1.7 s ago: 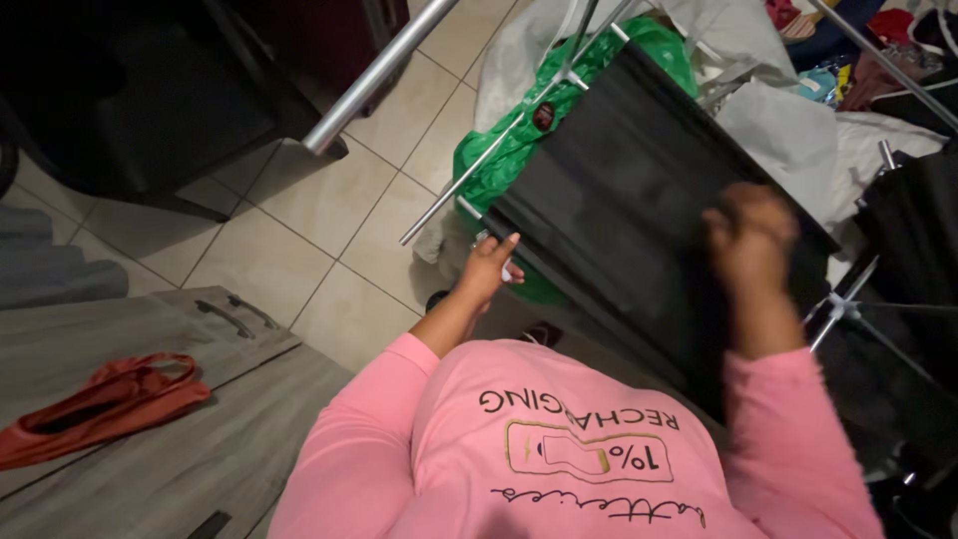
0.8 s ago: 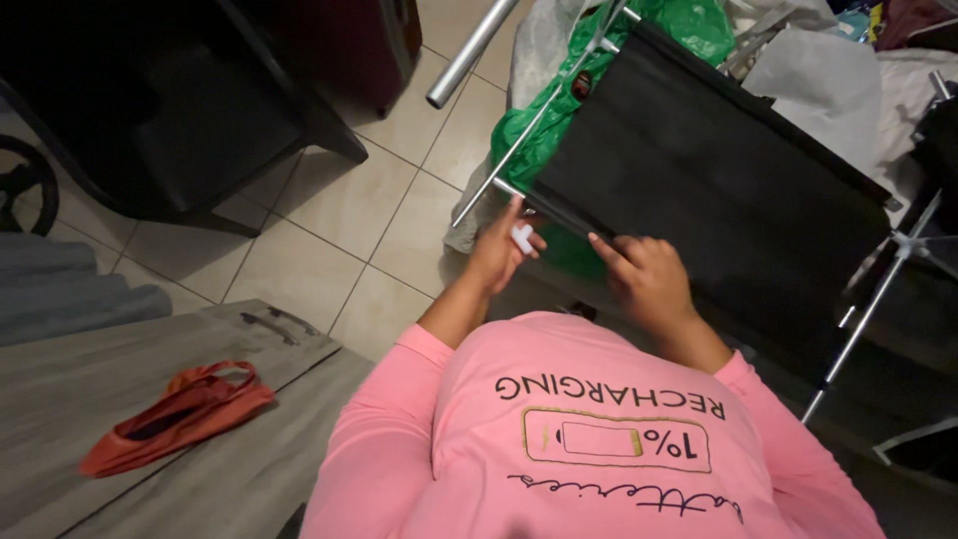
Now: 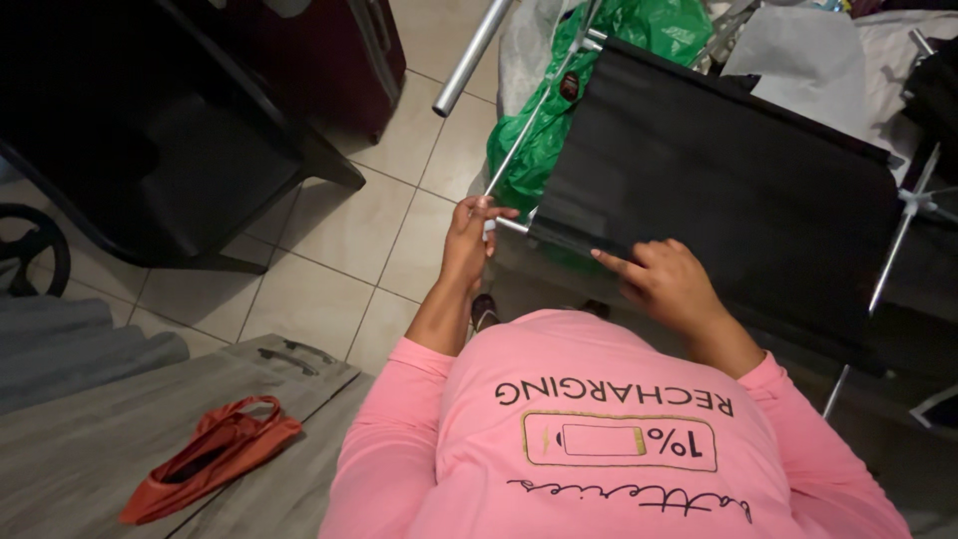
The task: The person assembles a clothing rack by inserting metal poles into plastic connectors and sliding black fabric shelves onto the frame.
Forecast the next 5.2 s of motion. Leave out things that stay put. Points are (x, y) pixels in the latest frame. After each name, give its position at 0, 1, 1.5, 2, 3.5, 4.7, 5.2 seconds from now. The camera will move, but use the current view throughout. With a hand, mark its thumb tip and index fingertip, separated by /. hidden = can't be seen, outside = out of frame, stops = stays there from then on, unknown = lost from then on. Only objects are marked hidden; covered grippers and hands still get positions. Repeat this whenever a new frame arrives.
black fabric shelf with rods: (718, 187) (715, 197) (712, 191) (710, 191) (712, 189) (707, 180) (769, 134)
white plastic connector: (489, 226) (486, 229) (485, 230) (489, 236) (479, 233) (488, 228) (545, 204)
left hand: (483, 199)/(489, 199) (487, 219)/(502, 212) (477, 212)/(488, 214) (489, 209)/(493, 217) (511, 232)/(500, 216) (476, 207)/(489, 218) (542, 205)/(554, 196)
right hand: (624, 285)/(596, 253) (624, 288)/(594, 258) (624, 293)/(589, 262) (620, 293)/(586, 267) (624, 291)/(587, 266) (627, 285)/(592, 253) (836, 194)/(854, 155)

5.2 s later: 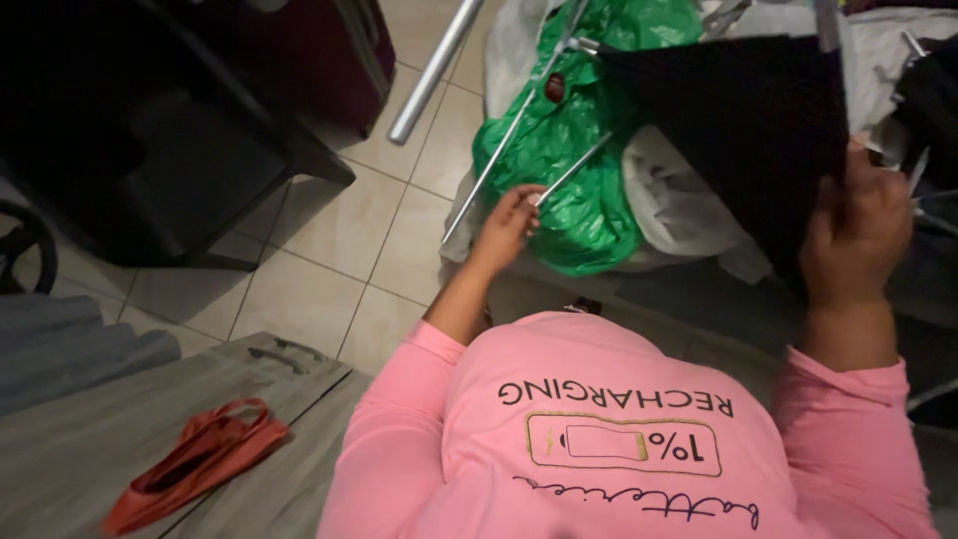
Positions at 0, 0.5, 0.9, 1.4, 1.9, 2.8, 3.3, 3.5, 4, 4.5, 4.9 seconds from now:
black fabric shelf with rods: (756, 127) (767, 124) (825, 106) (820, 115) (799, 122) (772, 123) (770, 117) (770, 117) (774, 112) (770, 114) (779, 115)
white plastic connector: (533, 201) hidden hidden hidden hidden (654, 187) (637, 170) (642, 183) hidden hidden hidden
left hand: (530, 202)/(542, 192) (670, 206)/(665, 192) (650, 205)/(650, 198) (660, 215)/(664, 204) (643, 208)/(641, 182) (654, 201)/(648, 177) (634, 185)/(631, 163) (636, 193)/(634, 168) (633, 183)/(627, 173) (624, 215)/(638, 201) (639, 201)/(637, 190)
right hand: (824, 187)/(842, 148) (833, 187)/(858, 150) (931, 141)/outside (926, 150)/outside (906, 154)/(952, 112) (874, 149)/(911, 106) stops

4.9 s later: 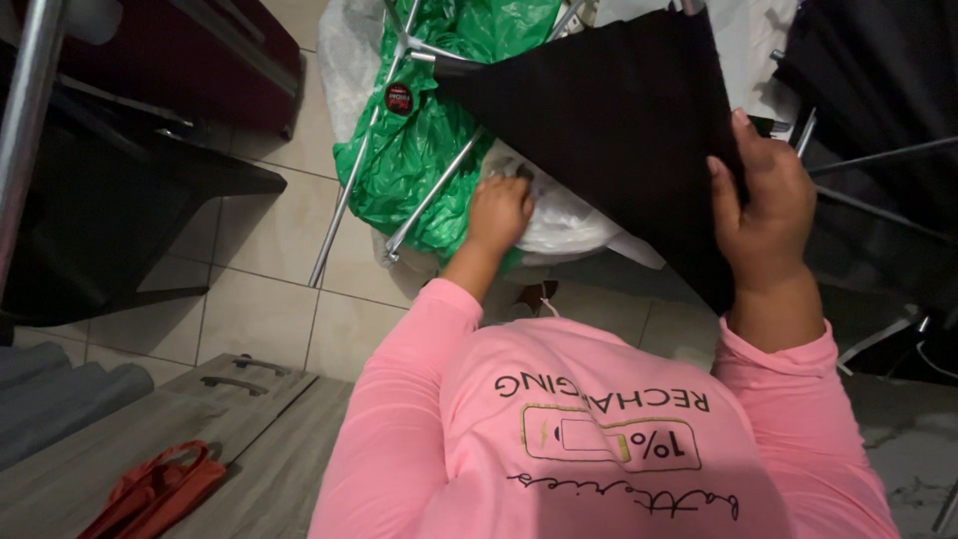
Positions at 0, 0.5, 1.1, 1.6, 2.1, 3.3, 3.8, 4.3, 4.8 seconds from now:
black fabric shelf with rods: (626, 117) (637, 109) (728, 93) (674, 91) (646, 112) (637, 106) stops
left hand: (530, 202)/(527, 190) (536, 195)/(533, 175) (540, 191)/(549, 166) (556, 161)/(553, 130) (540, 193)/(539, 177) (524, 245)/(527, 229) (518, 240)/(518, 224) (504, 204)/(499, 172) (524, 235)/(500, 182)
right hand: (712, 164)/(734, 123) (726, 156)/(755, 115) (890, 77)/(954, 26) (799, 101)/(829, 46) (753, 139)/(756, 101) (544, 195)/(543, 172) (555, 188)/(554, 174) (564, 190)/(566, 168) (559, 207)/(555, 177)

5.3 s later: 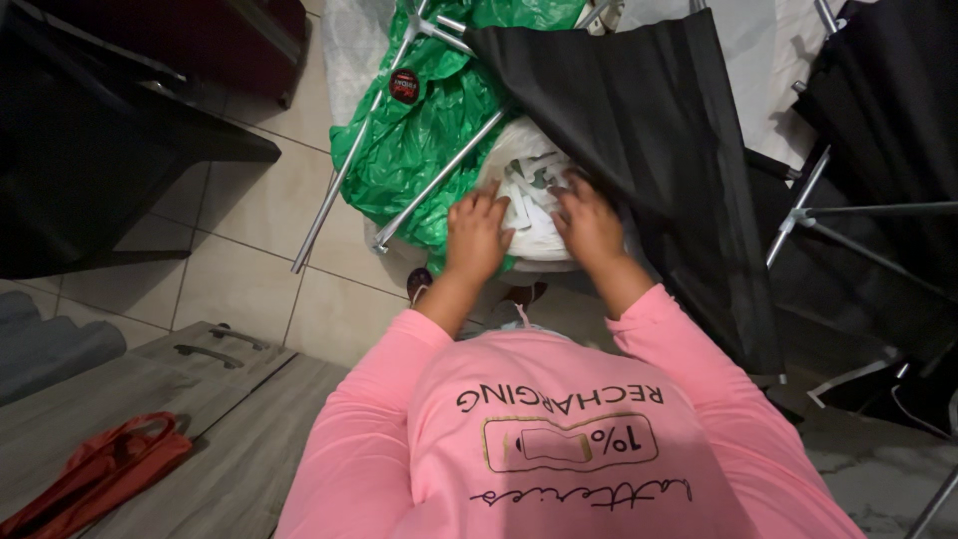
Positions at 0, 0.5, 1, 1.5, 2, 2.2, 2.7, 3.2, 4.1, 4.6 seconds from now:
white plastic connector: (545, 177) (541, 179) (475, 196) (334, 236) (293, 263) (299, 259) (305, 258) (313, 260) (313, 257) (292, 262)
silver metal frame pole: (353, 153) (353, 153) (353, 153) (353, 153) (337, 149) (334, 147) (336, 142) (341, 139) stops
left hand: (512, 234)/(508, 199) (510, 220)/(506, 198) (476, 206)/(485, 196) (309, 236)/(337, 217) (253, 253)/(300, 239) (264, 250)/(307, 239) (304, 265)/(313, 244) (317, 261)/(324, 244) (313, 256)/(315, 243) (293, 262)/(288, 245)
right hand: (552, 218)/(553, 190) (553, 203)/(555, 189) (491, 225)/(486, 210) (400, 230)/(398, 217) (337, 235)/(304, 216) (322, 234)/(305, 218) (318, 232)/(313, 221) (326, 229)/(319, 217) (322, 217)/(328, 215) (314, 217)/(321, 212)

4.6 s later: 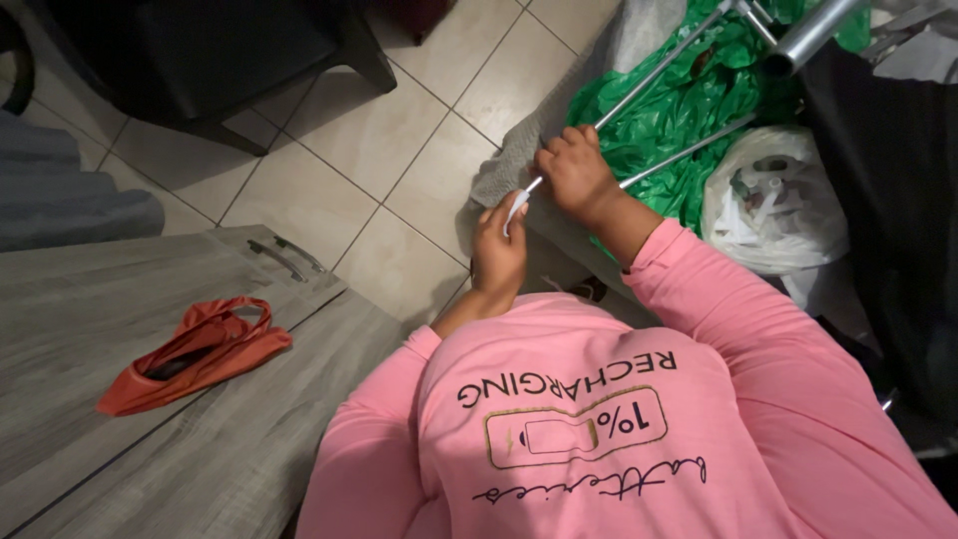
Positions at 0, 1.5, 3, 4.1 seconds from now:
white plastic connector: (515, 210) (497, 196) (517, 208) (512, 214)
left hand: (520, 210)/(520, 190) (501, 195)/(493, 192) (467, 187)/(507, 185) (512, 227)/(511, 212)
right hand: (536, 171)/(544, 168) (542, 190)/(543, 173) stops

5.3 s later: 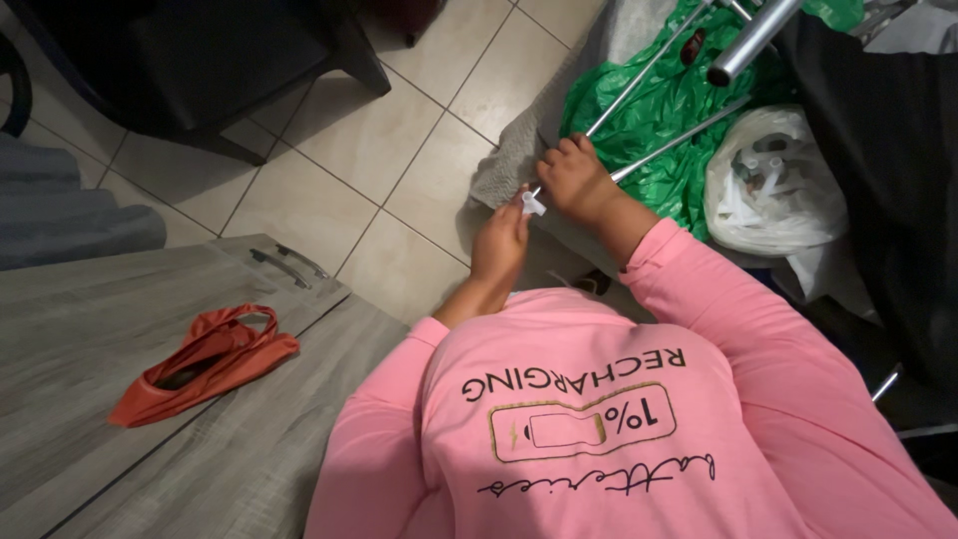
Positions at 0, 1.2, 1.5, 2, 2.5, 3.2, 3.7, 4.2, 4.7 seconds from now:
white plastic connector: (531, 205) (523, 209) (526, 210) (546, 224) (547, 226) (552, 225) (543, 234) (549, 229) (564, 227)
silver metal frame pole: (618, 100) (607, 108) (613, 103) (632, 109) (634, 113) (638, 111) (639, 115) (643, 111) (653, 109)
left hand: (528, 214)/(525, 186) (516, 187)/(520, 220) (517, 190)/(526, 223) (553, 227)/(548, 239) (553, 231)/(548, 228) (561, 231)/(558, 231) (541, 219)/(542, 232) (495, 188)/(524, 198) (515, 199)/(535, 205)
right hand: (546, 187)/(547, 177) (600, 116)/(613, 114) (611, 95)/(602, 113) (626, 93)/(614, 112) (624, 105)/(615, 118) (629, 105)/(617, 114) (630, 108)/(620, 119) (640, 100)/(628, 114) (649, 102)/(636, 117)

